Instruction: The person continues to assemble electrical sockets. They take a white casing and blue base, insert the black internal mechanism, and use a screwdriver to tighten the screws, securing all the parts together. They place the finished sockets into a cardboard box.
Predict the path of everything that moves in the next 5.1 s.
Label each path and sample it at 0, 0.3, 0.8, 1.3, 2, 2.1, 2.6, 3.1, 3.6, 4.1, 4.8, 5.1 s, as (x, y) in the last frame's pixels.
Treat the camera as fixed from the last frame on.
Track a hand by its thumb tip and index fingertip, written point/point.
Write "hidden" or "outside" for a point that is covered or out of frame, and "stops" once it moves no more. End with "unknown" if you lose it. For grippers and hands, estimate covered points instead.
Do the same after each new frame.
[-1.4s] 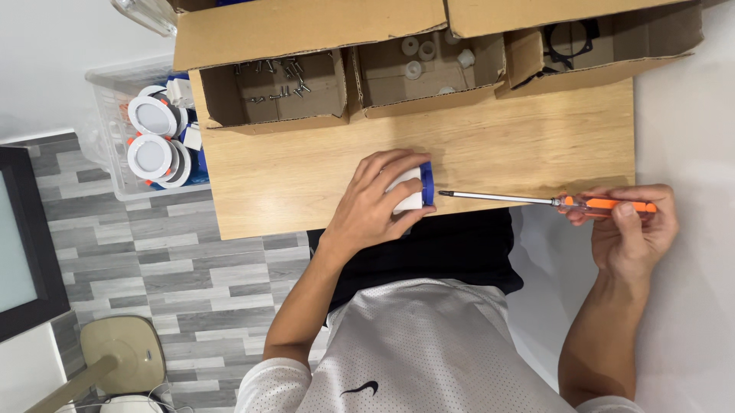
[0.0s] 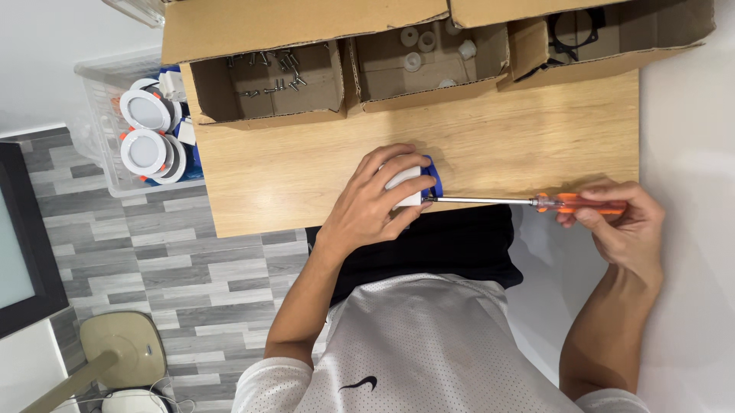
right hand: (580, 214)/(590, 199) (574, 222)/(583, 201) (571, 213)/(579, 197) (578, 201)/(573, 191) (583, 188)/(571, 189) (579, 196)/(576, 190) (588, 203)/(573, 186) (580, 209)/(588, 198) (590, 190)/(573, 185) (574, 217)/(597, 202) (577, 213)/(591, 195) (570, 219)/(592, 203)

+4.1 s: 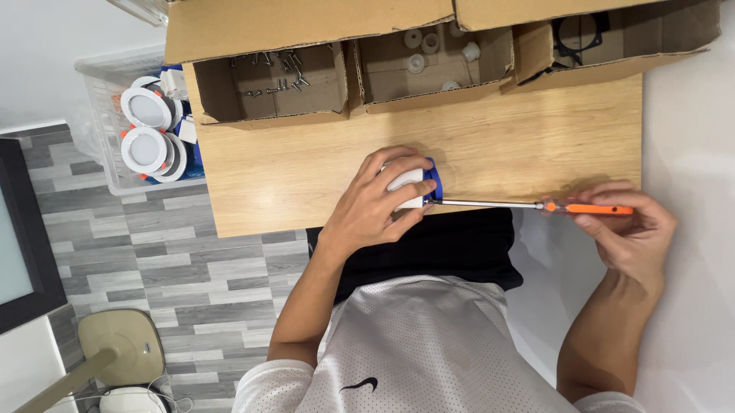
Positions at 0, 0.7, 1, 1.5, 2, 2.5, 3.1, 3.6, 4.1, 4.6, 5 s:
orange-handled screwdriver: (536, 205) (536, 206) (536, 205) (535, 208) (534, 207) (538, 207) (537, 207) (535, 207) (543, 210) (550, 210) (549, 179)
small metal screw: hidden hidden hidden hidden hidden (427, 202) (427, 202) (427, 202) (429, 203) (435, 204) (306, 106)
left hand: (432, 202)/(433, 187) (432, 203)/(432, 187) (433, 202)/(432, 187) (431, 201)/(431, 187) (429, 202)/(432, 188) (429, 203)/(432, 187) (422, 200)/(430, 190) (425, 201)/(431, 190) (432, 199)/(431, 192) (437, 204)/(431, 205) (306, 108)/(300, 111)
right hand: (576, 220)/(599, 206) (579, 216)/(593, 198) (572, 222)/(594, 207) (580, 210)/(583, 197) (586, 202)/(574, 190) (580, 217)/(593, 203) (578, 212)/(584, 200) (579, 205)/(577, 199) (587, 227)/(603, 216) (600, 227)/(618, 218) (593, 195)/(611, 189)

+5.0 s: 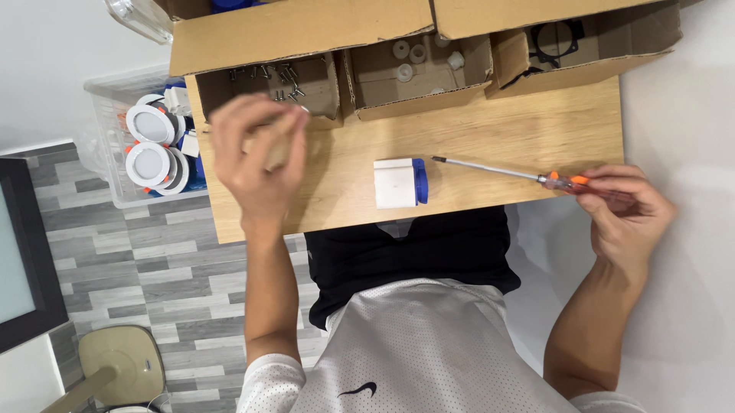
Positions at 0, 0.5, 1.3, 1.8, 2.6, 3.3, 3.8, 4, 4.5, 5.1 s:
orange-handled screwdriver: (536, 178) (518, 156) (481, 142) (481, 143) (481, 143) (481, 143) (481, 143) (478, 144) (487, 154) (456, 219)
white socket casing: (395, 184) (395, 184) (397, 204) (412, 191) stops
blue lidded socket with black core: (420, 181) (420, 181) (417, 192) (413, 190) (422, 213) (348, 193) (357, 210) (358, 207) (357, 198) (379, 159)
black ring gasket: hidden hidden hidden hidden (440, 212) (483, 179) (557, 44) stops
left hand: (301, 112)/(295, 115) (421, 198)/(402, 153) (438, 221)/(426, 165) (432, 214)/(430, 177) (436, 244)/(431, 199) (353, 223)/(334, 173) (322, 203)/(365, 187) (322, 192)/(369, 177) (327, 195)/(367, 171) (344, 136)/(394, 129)
right hand: (579, 192)/(596, 184) (550, 168)/(566, 159) (510, 153)/(518, 142) (468, 178)/(480, 166) (440, 184)/(438, 183) (530, 158)/(517, 165) (575, 98)/(570, 95) (468, 142)/(465, 135) (488, 152)/(473, 151) (459, 225)/(446, 203)

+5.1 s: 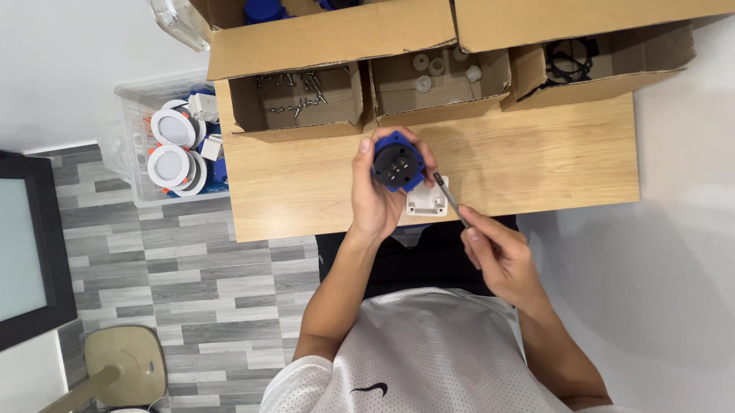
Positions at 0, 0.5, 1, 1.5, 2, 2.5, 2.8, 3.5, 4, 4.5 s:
orange-handled screwdriver: (469, 225) (457, 222) (456, 224) (450, 221) (447, 223) (454, 220) (449, 226) (456, 224) (455, 230) (455, 232)
blue lidded socket with black core: (397, 163) (412, 164) (409, 169) (407, 169) (403, 169) (411, 169) (411, 169) (417, 170) (418, 174) (416, 178)
left hand: (365, 140)/(413, 135) (380, 138)/(426, 137) (383, 143)/(424, 144) (382, 145)/(420, 146) (378, 145)/(417, 144) (384, 147)/(423, 146) (387, 144)/(424, 144) (389, 147)/(427, 146) (393, 149)/(432, 152) (391, 153)/(430, 156)
right hand: (471, 231)/(459, 209) (460, 234)/(449, 207) (460, 234)/(447, 209) (457, 233)/(445, 208) (447, 235)/(435, 211) (457, 226)/(446, 203) (454, 235)/(441, 212) (463, 231)/(451, 209) (455, 236)/(444, 211) (458, 237)/(445, 212)

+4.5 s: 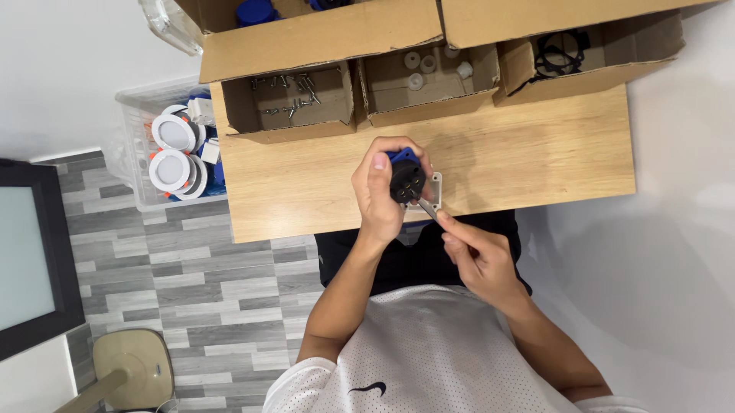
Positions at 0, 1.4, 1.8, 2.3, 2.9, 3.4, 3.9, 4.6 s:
orange-handled screwdriver: (448, 229) (443, 233) (437, 234) (437, 234) (449, 242) (490, 207) (513, 165) (510, 154)
blue lidded socket with black core: (404, 177) (405, 178) (402, 170) (396, 176) hidden hidden hidden (364, 217)
left hand: (378, 153)/(418, 155) (378, 156)/(418, 154) (378, 153)/(414, 149) (364, 159)/(400, 152) (346, 314)/(351, 306) (414, 286)/(424, 282) (426, 347)/(458, 335) (384, 250)/(359, 175)
right hand: (451, 235)/(437, 210) (447, 241)/(433, 221) (439, 240)/(425, 218) (438, 244)/(426, 220) (441, 244)/(428, 221) (480, 210)/(474, 194) (500, 165)/(494, 158) (494, 159)/(493, 146)

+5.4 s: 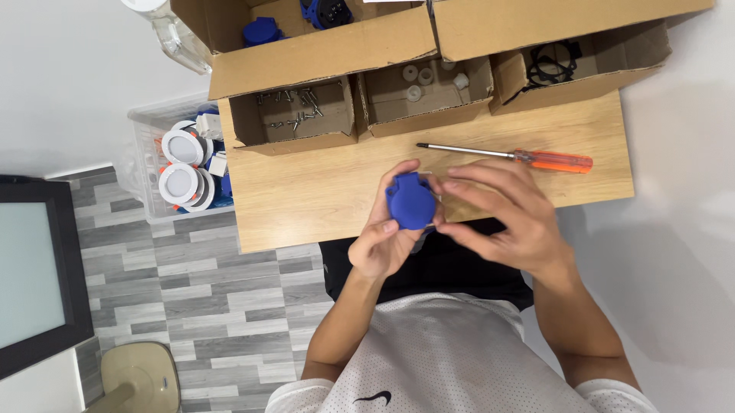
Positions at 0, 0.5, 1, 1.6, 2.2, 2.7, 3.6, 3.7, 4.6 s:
blue lidded socket with black core: (411, 201) (421, 211) (422, 217) (420, 219) (422, 220) (422, 220) (422, 221) (422, 221) (427, 230)
left hand: (395, 228)/(414, 161) (394, 205)/(437, 175) (389, 197)/(437, 176) (389, 198)/(437, 178) (388, 198)/(436, 178) (388, 198)/(436, 180) (389, 201)/(438, 183) (389, 201)/(438, 183) (405, 198)/(461, 195)
right hand: (439, 221)/(446, 187) (420, 231)/(425, 196) (421, 236)/(430, 205) (418, 237)/(427, 207) (419, 239)/(428, 210) (419, 238)/(427, 209) (419, 239)/(428, 210) (419, 239)/(428, 210) (476, 194)/(461, 204)

